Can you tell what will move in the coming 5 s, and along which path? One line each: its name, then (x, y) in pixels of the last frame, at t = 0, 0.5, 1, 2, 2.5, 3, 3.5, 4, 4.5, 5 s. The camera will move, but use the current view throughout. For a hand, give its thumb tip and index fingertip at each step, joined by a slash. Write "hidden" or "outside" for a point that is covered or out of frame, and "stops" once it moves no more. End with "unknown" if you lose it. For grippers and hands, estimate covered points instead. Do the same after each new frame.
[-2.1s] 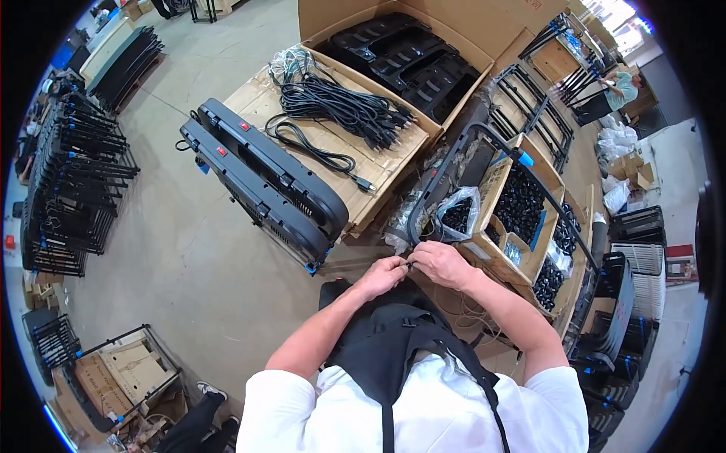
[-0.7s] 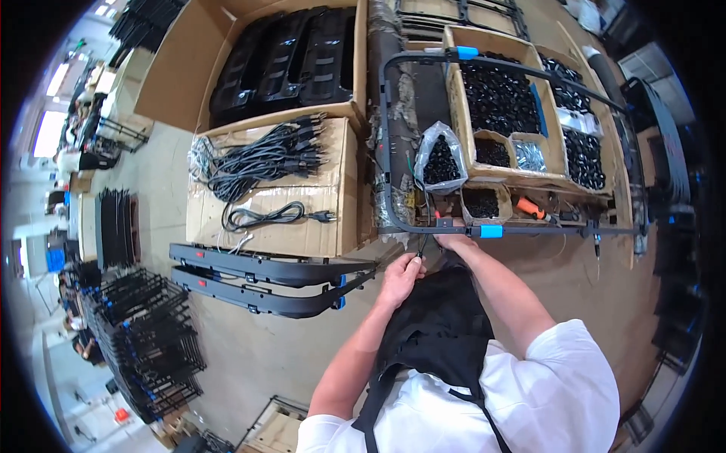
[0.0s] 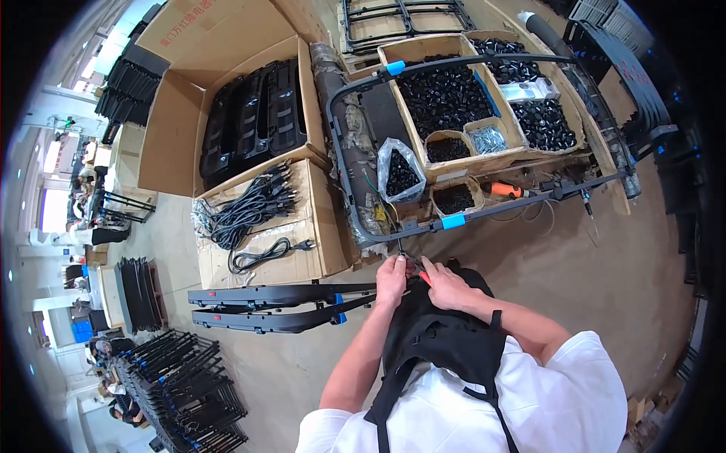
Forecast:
red-handled pliers: (422, 274) (419, 277) (415, 271) (414, 265) (414, 273) (427, 275) (428, 229) (417, 231) stops
black vented plastic cover: (284, 109) (284, 109) (284, 109) (284, 109) (284, 109) (284, 109) (284, 109) (287, 101) (282, 101) (350, 151)
left hand: (401, 255)/(408, 257) (393, 252)/(398, 253) (390, 210)/(380, 213) (399, 203)/(390, 209) (397, 205)/(389, 211) (395, 205)/(388, 212) (406, 211)/(398, 215) (296, 136)/(292, 140) (290, 119)/(286, 122) (325, 160)/(324, 166)
right hand: (434, 290)/(428, 257) (427, 294)/(424, 253) (419, 285)/(413, 250) (410, 281)/(411, 247) (409, 290)/(413, 249) (430, 292)/(428, 286) (420, 250)/(424, 249) (439, 254)/(442, 248) (475, 234)/(477, 230) (405, 116)/(379, 83)

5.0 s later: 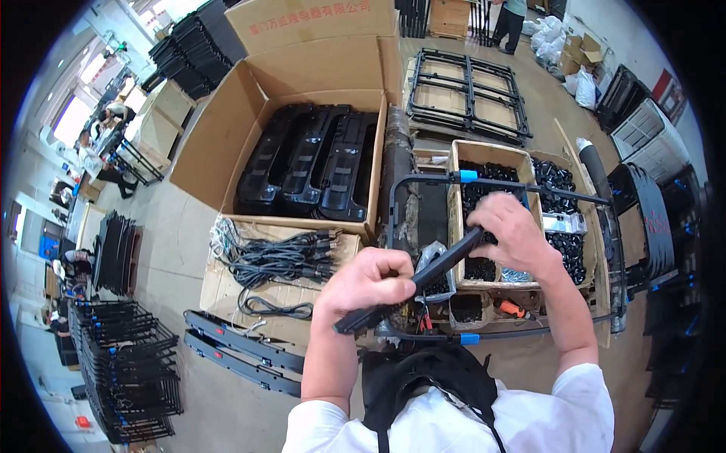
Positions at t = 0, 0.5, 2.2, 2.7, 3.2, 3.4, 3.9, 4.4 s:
black vented plastic cover: (425, 275) (418, 253) (408, 245) stops
orange pneumatic screwdriver: (513, 308) (513, 308) (513, 308) (519, 308) (541, 356) (561, 358) (539, 312) (507, 296)
handful of black screws: hidden hidden hidden (454, 312) (472, 311) (475, 306) (456, 308) (441, 303)
left hand: (409, 286)/(403, 287) (377, 283)/(378, 272) (452, 321)/(457, 314) (462, 311)/(456, 311) (483, 303)/(480, 312) (486, 294)/(489, 301) (451, 286)/(461, 290) (433, 282)/(443, 282)
right hand: (477, 254)/(473, 218) (427, 249)/(422, 249) (498, 334)/(492, 336) (502, 299)/(497, 304) (527, 353)/(531, 346) (543, 353)/(556, 338) (512, 316)/(519, 288) (484, 304)/(487, 275)

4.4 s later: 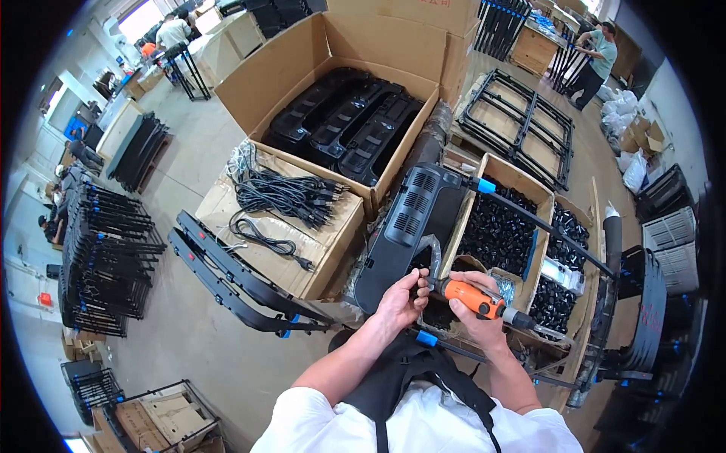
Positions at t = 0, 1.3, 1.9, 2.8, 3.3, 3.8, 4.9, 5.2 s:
orange pneumatic screwdriver: (476, 300) (421, 211) (412, 211) (398, 212) (392, 213) (439, 233) (481, 356) (457, 357)
handful of black screws: (414, 292) hidden hidden hidden hidden (377, 271) (392, 336) (375, 323)
left hand: (414, 268)/(424, 272) (383, 253)/(376, 242) (384, 257)/(376, 246) (387, 255)/(381, 244) (387, 254)/(381, 244) (372, 255)/(382, 255) (395, 313)/(402, 322) (378, 293)/(383, 308)
right hand: (453, 304)/(466, 276) (410, 226)/(419, 199) unknown

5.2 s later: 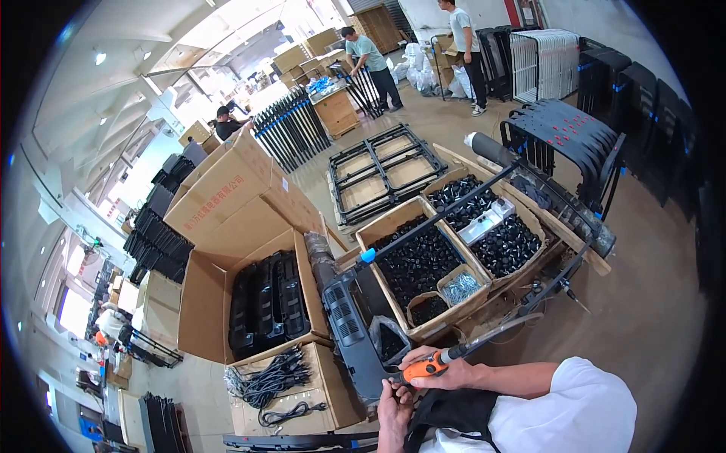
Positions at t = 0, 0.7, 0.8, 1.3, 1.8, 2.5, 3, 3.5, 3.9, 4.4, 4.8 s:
orange pneumatic screwdriver: (427, 366) (410, 379) (409, 377) (421, 357) (436, 357) (432, 369) (417, 376) (411, 386) (412, 388) (419, 396) (411, 382)
handful of black screws: (398, 399) (392, 400) (396, 400) (383, 415) hidden hidden (378, 407) (407, 412) (414, 409) (413, 407) (415, 399)
left hand: (380, 381)/(392, 386) (377, 386)/(389, 386) (381, 388)/(394, 388) (372, 402)/(378, 400) (370, 403)/(368, 393) (370, 392)/(353, 386) (364, 396)/(372, 393) (395, 401)/(404, 397) (403, 395)/(412, 398) (399, 395)/(406, 397) (401, 391)/(411, 387)
right hand: (414, 385)/(404, 362) (398, 394)/(389, 371) (398, 391)/(390, 369) (406, 374)/(402, 350) (423, 373)/(419, 351) (423, 383)/(414, 362) (411, 390)/(400, 375) (409, 397)/(399, 386) (405, 400)/(394, 385) (412, 409)/(399, 395) (404, 394)/(390, 378)

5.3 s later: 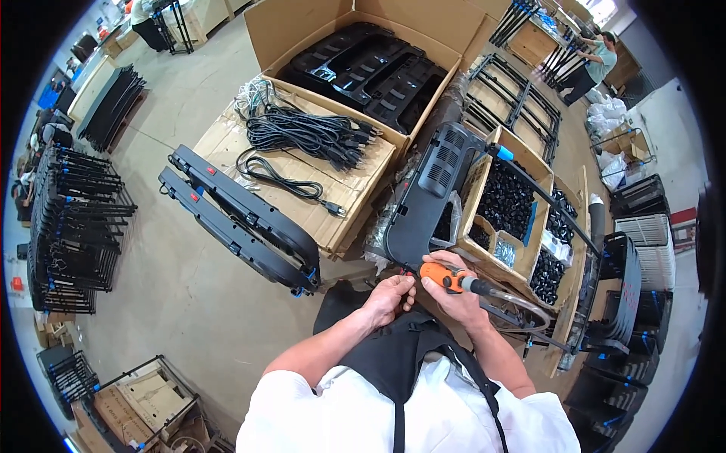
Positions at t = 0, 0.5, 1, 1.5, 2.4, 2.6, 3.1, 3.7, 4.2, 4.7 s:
orange pneumatic screwdriver: (447, 277) (438, 272) (443, 271) (455, 273) (444, 227) (433, 221) (424, 223) (458, 254) (493, 244) (521, 230)
handful of black screws: (403, 299) (399, 295) (398, 286) (397, 277) (403, 289) (398, 289) (392, 287) (387, 280) (422, 248) (454, 241)
left hand: (411, 278)/(416, 282) (407, 273)/(410, 281) (396, 262)/(405, 271) (395, 256)/(404, 259) (404, 269)/(415, 275) (403, 269)/(414, 276) (395, 268)/(405, 279) (391, 259)/(401, 263) (416, 227)/(425, 233) (449, 219)/(461, 223)
right hand: (429, 279)/(436, 255) (421, 278)/(422, 260) (423, 275)/(428, 252) (433, 281)/(441, 253) (422, 233)/(430, 207) (413, 228)/(419, 204) (406, 230)/(407, 214) (435, 258)/(448, 231) (474, 254)/(481, 226) (506, 235)/(511, 214)

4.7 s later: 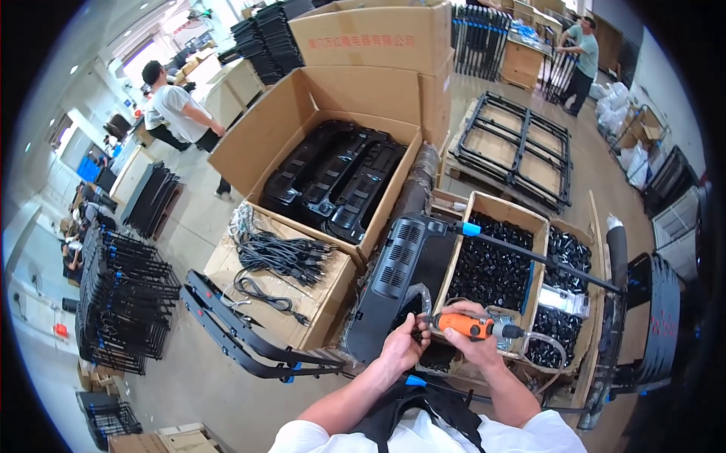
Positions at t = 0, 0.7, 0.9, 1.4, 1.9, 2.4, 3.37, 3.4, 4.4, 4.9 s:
orange pneumatic screwdriver: (467, 325) (482, 208) (477, 208) (466, 206) (465, 212) (475, 217) (458, 198) (455, 197) (440, 198) (436, 207)
handful of black screws: (416, 335) (436, 329) (431, 325) (440, 304) (441, 269) (443, 253) (447, 255) (447, 257) (433, 263) (418, 251)
left hand: (411, 315)/(424, 317) (438, 312)/(449, 317) (431, 308)/(442, 313) (443, 287)/(450, 290) (437, 249)/(443, 254) (438, 236)/(443, 237) (436, 241)/(447, 241) (437, 243)/(448, 243) (425, 244)/(436, 245) (408, 234)/(416, 234)
right hand: (448, 334)/(454, 311) (467, 214)/(474, 197) (461, 215)/(465, 199) (452, 216)/(455, 206) (450, 220)/(454, 203) (456, 228)/(460, 208) (441, 209)/(445, 189) (439, 208)/(444, 188) (426, 209)/(428, 193) (420, 221)/(423, 198)

